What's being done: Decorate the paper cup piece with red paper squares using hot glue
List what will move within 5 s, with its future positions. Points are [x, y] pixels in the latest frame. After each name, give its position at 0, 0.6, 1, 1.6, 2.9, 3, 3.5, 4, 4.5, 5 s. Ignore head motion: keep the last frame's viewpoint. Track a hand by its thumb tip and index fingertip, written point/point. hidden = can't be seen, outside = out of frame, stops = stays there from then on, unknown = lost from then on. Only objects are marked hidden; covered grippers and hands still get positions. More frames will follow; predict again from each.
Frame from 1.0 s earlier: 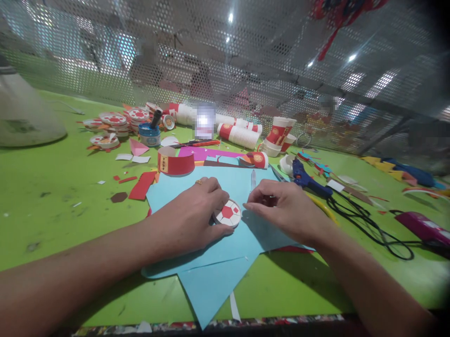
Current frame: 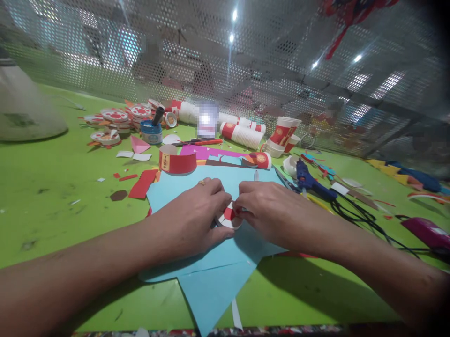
clear plastic pen: [256, 175] [256, 175] [256, 175] [256, 175] [316, 183] [305, 187] [296, 195] [296, 193] [298, 190] [307, 185]
left hand: [233, 230]/[224, 220] [232, 228]/[223, 218] [233, 226]/[232, 211] [232, 223]/[228, 218] [234, 225]/[239, 217] [233, 224]/[239, 218] [232, 223]/[232, 216] [231, 224]/[230, 213] [231, 223]/[231, 212] [232, 222]/[234, 221]
right hand: [243, 211]/[242, 224] [252, 206]/[245, 216] [267, 200]/[266, 209] [274, 192]/[261, 189] [285, 196]/[284, 200] [281, 197]/[279, 204] [271, 204]/[265, 211] [270, 204]/[265, 211] [275, 199]/[269, 210] [278, 195]/[274, 201]

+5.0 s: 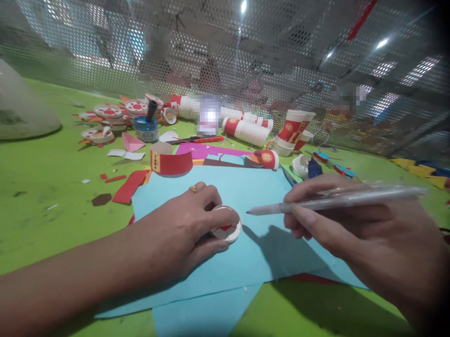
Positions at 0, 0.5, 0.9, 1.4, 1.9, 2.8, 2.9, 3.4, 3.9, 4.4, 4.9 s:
white paper cup disc with red hexagon: [225, 224] [227, 225] [227, 225] [228, 225] [227, 225] [228, 227] [229, 227] [232, 233] stops
clear plastic pen: [336, 201] [355, 190] [361, 188] [358, 188] [324, 190] [270, 203] [261, 188] stops
left hand: [230, 237]/[232, 235] [233, 238]/[235, 237] [232, 236]/[236, 237] [232, 240]/[232, 233] [229, 238]/[233, 234] [223, 236]/[231, 205] [223, 237]/[234, 207] [230, 240]/[250, 219] [234, 240]/[250, 224] [231, 242]/[248, 226] [233, 243]/[248, 228]
right hand: [289, 208]/[283, 216] [304, 198]/[301, 197] [313, 195]/[309, 198] [310, 195]/[307, 204] [299, 191]/[290, 200] [286, 203]/[259, 190] [270, 204]/[254, 196] [240, 229]/[251, 234] stops

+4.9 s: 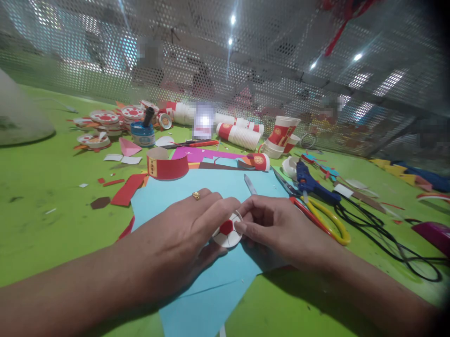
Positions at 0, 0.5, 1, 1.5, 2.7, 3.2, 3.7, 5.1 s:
left hand: [226, 236]/[239, 222] [224, 240]/[238, 213] [223, 239]/[239, 211] [222, 240]/[238, 214] [221, 238]/[229, 203] [221, 238]/[231, 198] [221, 237]/[229, 198] [180, 236]/[184, 235]
right hand: [232, 226]/[240, 228] [245, 216]/[244, 230] [238, 224]/[241, 233] [236, 225]/[240, 235] [265, 190]/[270, 214] [252, 209]/[246, 221] [253, 212]/[244, 220] [256, 209]/[249, 217]

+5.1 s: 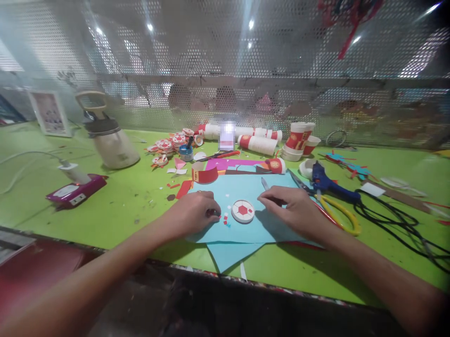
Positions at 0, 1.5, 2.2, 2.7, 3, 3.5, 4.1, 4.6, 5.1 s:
blue hot glue gun: [325, 182] [325, 182] [322, 180] [353, 159] [304, 180] [285, 195] [282, 199] stops
left hand: [216, 217]/[218, 218] [249, 219]/[249, 202] [245, 219]/[251, 195] [243, 220]/[252, 191] [238, 220]/[253, 191] [243, 219]/[246, 186] stops

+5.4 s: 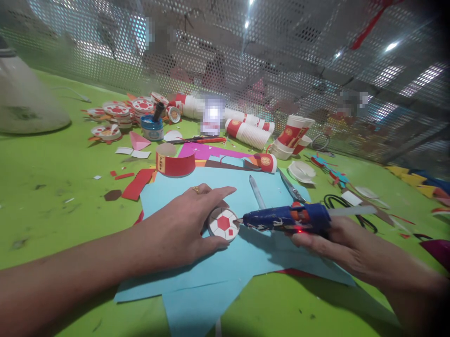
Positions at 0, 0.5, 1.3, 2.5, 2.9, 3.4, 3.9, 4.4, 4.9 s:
blue hot glue gun: [289, 219] [289, 223] [376, 190] [313, 193] stops
small red paper square: hidden hidden hidden hidden hidden hidden [212, 209] [226, 214] [225, 223]
left hand: [224, 237]/[235, 191] [224, 237]/[236, 190] [222, 240]/[235, 191] [193, 196]/[200, 197] [198, 212]/[202, 218] [194, 214]/[190, 227] [217, 207]/[211, 212] [232, 215]/[222, 219] [231, 220]/[224, 225]
right hand: [289, 236]/[301, 252] [292, 240]/[294, 253] [335, 208]/[337, 198] [317, 182]/[317, 178] [302, 189]/[297, 190] [273, 201]/[266, 207] [248, 215]/[245, 228] [219, 224]/[223, 234] [225, 222]/[227, 229]

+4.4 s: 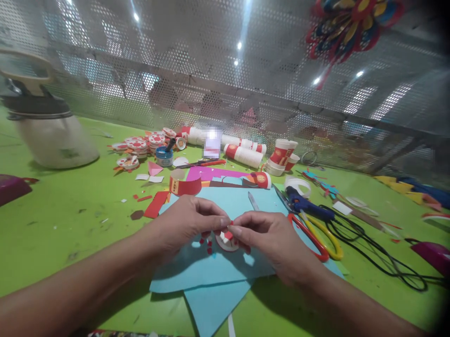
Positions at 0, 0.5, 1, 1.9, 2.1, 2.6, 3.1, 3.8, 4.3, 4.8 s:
small red paper square: [231, 223] [231, 230] [237, 227] [238, 229] [238, 230] [240, 226] [234, 233] stops
left hand: [235, 223]/[228, 228] [235, 227]/[230, 233] [234, 229]/[229, 235] [227, 229]/[224, 213] [234, 253]/[230, 215] [232, 252]/[226, 230] [232, 253]/[222, 235] stops
right hand: [227, 229]/[230, 239] [231, 228]/[232, 235] [237, 223]/[238, 236] [241, 229]/[241, 238] [242, 229]/[241, 237] [243, 226]/[244, 235] [237, 231]/[237, 239] stops

